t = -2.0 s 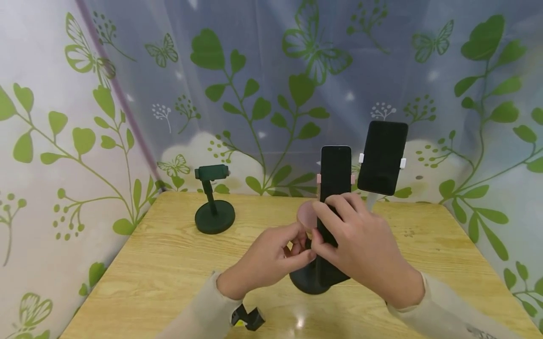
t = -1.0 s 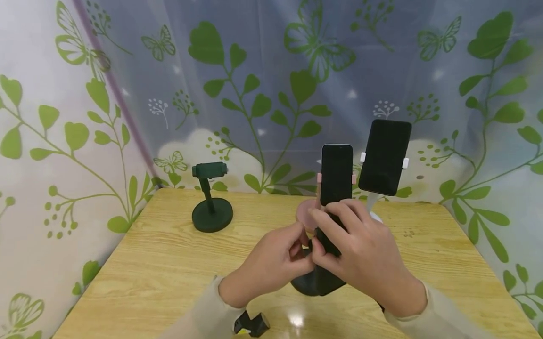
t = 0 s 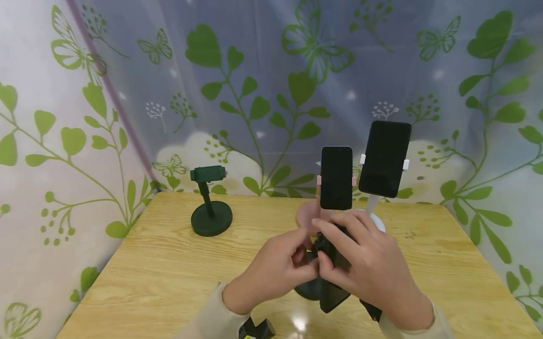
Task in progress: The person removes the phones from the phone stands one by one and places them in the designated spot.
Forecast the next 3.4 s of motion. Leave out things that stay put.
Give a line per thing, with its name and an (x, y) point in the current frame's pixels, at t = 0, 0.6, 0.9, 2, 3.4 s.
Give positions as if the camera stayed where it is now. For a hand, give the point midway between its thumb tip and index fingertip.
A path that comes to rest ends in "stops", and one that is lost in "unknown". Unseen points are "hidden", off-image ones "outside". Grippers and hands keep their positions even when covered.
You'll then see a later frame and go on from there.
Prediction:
large black phone: (336, 267) (339, 267) (338, 269) (417, 274) (433, 277)
right hand: (316, 232) (317, 231) (316, 233) (424, 252) (399, 239)

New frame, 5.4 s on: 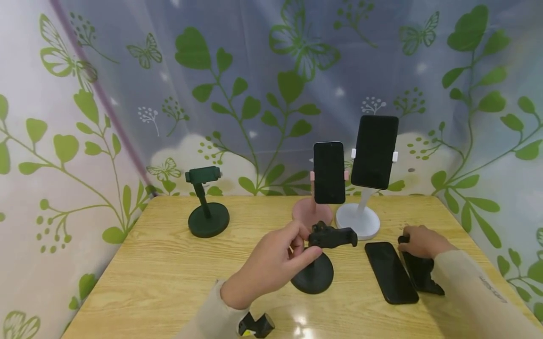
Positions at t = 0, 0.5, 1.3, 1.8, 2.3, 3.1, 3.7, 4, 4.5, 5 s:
black phone stand: (319, 257) (319, 258) (317, 258) (317, 257) (315, 256) (313, 256) (304, 267) (280, 251) (264, 203) (261, 200)
left hand: (313, 243) (313, 243) (312, 244) (310, 245) (309, 246) (311, 235) (291, 216) (265, 195) (249, 174) (244, 171)

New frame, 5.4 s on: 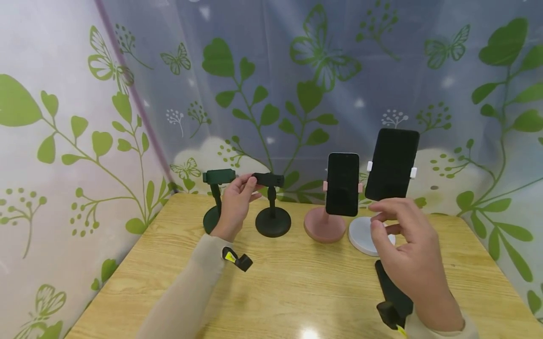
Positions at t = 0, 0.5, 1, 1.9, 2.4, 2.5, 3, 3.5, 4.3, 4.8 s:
black phone with silver edge: (343, 185) (343, 185) (343, 185) (343, 185) (343, 185) (343, 185) (343, 185) (343, 185) (341, 190) (339, 198)
left hand: (257, 176) (258, 179) (254, 182) (279, 211) (277, 210) (278, 211) (267, 208) (267, 211) (266, 213) (265, 221)
right hand: (366, 214) (360, 214) (355, 215) (342, 216) (337, 212) (331, 214) (301, 202) (321, 155) (327, 165) (326, 175)

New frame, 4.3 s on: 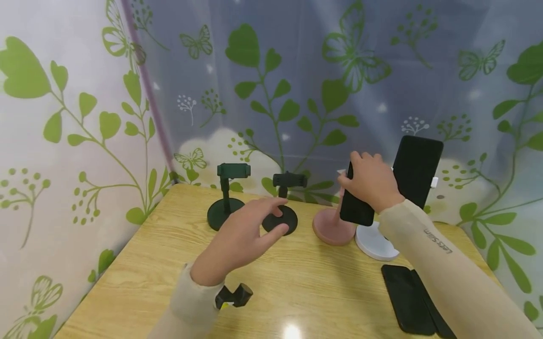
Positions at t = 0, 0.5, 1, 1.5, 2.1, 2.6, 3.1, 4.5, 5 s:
pink phone stand: (338, 214) (334, 220) (332, 242) (314, 265) (299, 271) (300, 274) stops
black phone with silver edge: (360, 193) (360, 201) (364, 224) (346, 250) (329, 255) stops
left hand: (287, 213) (287, 221) (288, 224) (289, 228) (294, 239) (303, 255) (306, 263) (306, 257) (307, 259)
right hand: (344, 167) (344, 177) (343, 198) (320, 215) (309, 216) (340, 233) (344, 243) (350, 255) (347, 258)

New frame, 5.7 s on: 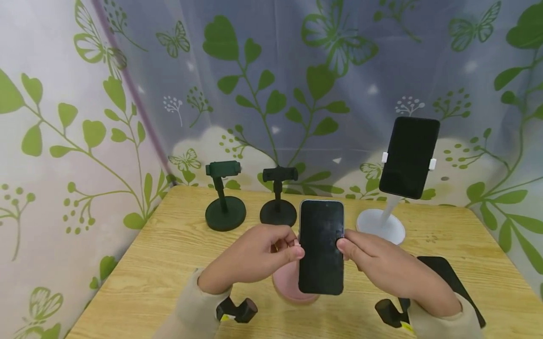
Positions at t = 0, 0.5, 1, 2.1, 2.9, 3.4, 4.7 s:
right hand: (341, 246) (338, 244) (343, 195) (298, 215) (303, 217) (304, 218) (305, 222)

